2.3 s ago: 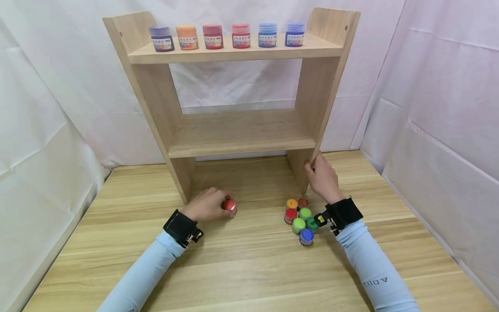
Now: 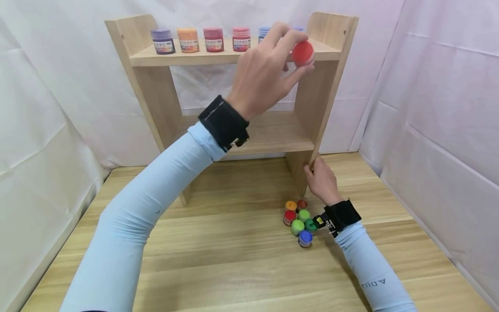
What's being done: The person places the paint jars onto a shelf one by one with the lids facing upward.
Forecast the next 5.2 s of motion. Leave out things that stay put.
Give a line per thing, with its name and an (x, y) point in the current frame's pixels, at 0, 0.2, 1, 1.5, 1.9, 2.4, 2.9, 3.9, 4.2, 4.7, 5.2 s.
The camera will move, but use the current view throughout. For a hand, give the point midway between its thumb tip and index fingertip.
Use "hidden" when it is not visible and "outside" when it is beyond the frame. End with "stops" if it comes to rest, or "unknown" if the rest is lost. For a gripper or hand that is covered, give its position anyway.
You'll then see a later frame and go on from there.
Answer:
large coral-red paint jar: (302, 54) (312, 42) (325, 36) (327, 38) (320, 38) stops
left hand: (309, 50) (318, 38) (330, 28) (329, 28) (329, 21) (292, 86) (235, 140) (169, 149) (170, 152) (175, 162) (176, 161)
right hand: (308, 157) (309, 157) (309, 158) (309, 157) (309, 158) (308, 158) (308, 158) (308, 157) (308, 157) (309, 158) (308, 183)

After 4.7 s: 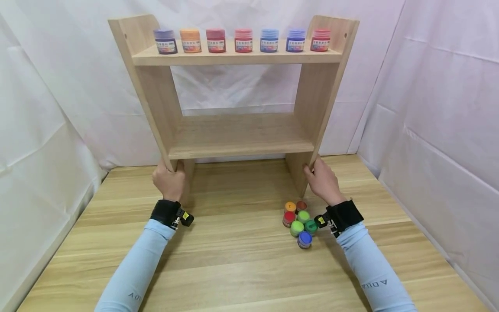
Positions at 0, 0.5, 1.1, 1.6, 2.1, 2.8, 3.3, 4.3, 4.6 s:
small orange paint jar: (290, 207) (290, 207) (290, 207) (288, 202) (291, 202) (291, 202) (290, 198) (291, 177) (293, 171)
right hand: (308, 159) (307, 184) (288, 206) (285, 203) (286, 206) (286, 205) (286, 197) (291, 178) (293, 172)

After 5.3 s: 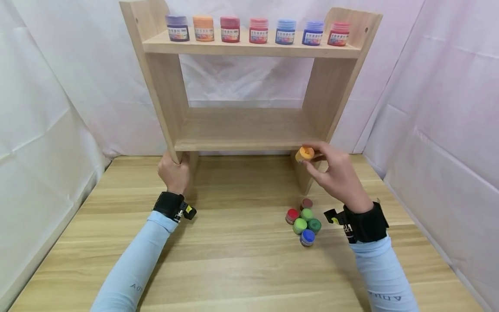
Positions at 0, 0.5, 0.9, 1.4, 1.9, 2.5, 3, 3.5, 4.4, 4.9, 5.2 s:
small orange paint jar: (305, 154) (306, 139) (304, 135) (299, 130) stops
right hand: (306, 155) (307, 140) (304, 135) (301, 128) (302, 126) (303, 129) (314, 142) (299, 181) (300, 201) stops

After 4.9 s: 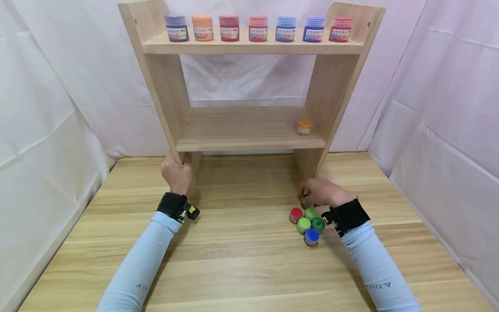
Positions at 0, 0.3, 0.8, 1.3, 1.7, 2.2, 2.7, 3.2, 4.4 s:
small brown paint jar: (306, 196) (305, 196) (304, 195) (304, 196) (303, 195) (303, 193) (301, 188) (301, 184) (296, 167)
right hand: (302, 201) (302, 201) (303, 201) (301, 201) (301, 200) (300, 196) (298, 192) (300, 188) (296, 169)

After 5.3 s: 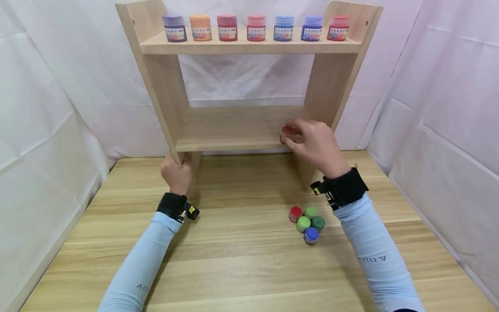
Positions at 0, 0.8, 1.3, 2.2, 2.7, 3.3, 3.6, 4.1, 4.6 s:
small red paint jar: (296, 214) (296, 214) (296, 214) (296, 214) (296, 214) (296, 214) (296, 214) (296, 209) (296, 197)
right hand: (285, 133) (285, 125) (283, 124) (293, 169) (289, 195) (288, 209) (291, 211) (290, 209) (291, 194)

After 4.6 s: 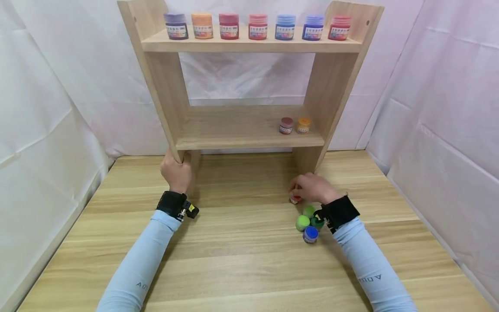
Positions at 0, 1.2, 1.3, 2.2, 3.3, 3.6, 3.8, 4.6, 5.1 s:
small red paint jar: (296, 197) (297, 193) (297, 194) (292, 178) (276, 138) (274, 134) (274, 132) (269, 126) (268, 126)
right hand: (290, 193) (294, 196) (294, 196) (289, 180) (275, 138) (271, 133) (271, 132) (265, 125) (267, 123)

